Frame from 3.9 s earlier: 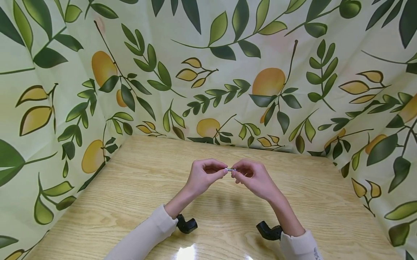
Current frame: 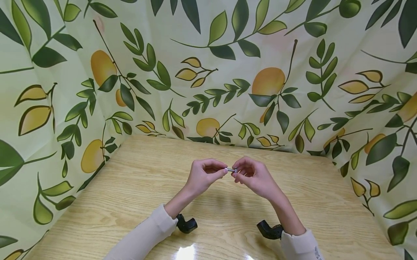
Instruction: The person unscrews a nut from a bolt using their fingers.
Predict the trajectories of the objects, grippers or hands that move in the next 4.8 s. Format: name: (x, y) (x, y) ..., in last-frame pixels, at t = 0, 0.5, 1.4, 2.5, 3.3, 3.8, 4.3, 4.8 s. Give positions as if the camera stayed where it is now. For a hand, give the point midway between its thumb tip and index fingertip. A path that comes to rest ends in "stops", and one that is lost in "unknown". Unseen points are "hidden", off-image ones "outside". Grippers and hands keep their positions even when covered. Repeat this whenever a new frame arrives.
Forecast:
silver metal bolt: (230, 170) (230, 170) (230, 169) (229, 169) (225, 167) (221, 167) stops
left hand: (228, 170) (229, 170) (229, 170) (228, 169) (225, 167) (221, 166) (220, 170) (220, 171)
right hand: (235, 174) (235, 173) (236, 173) (237, 171) (241, 168) stops

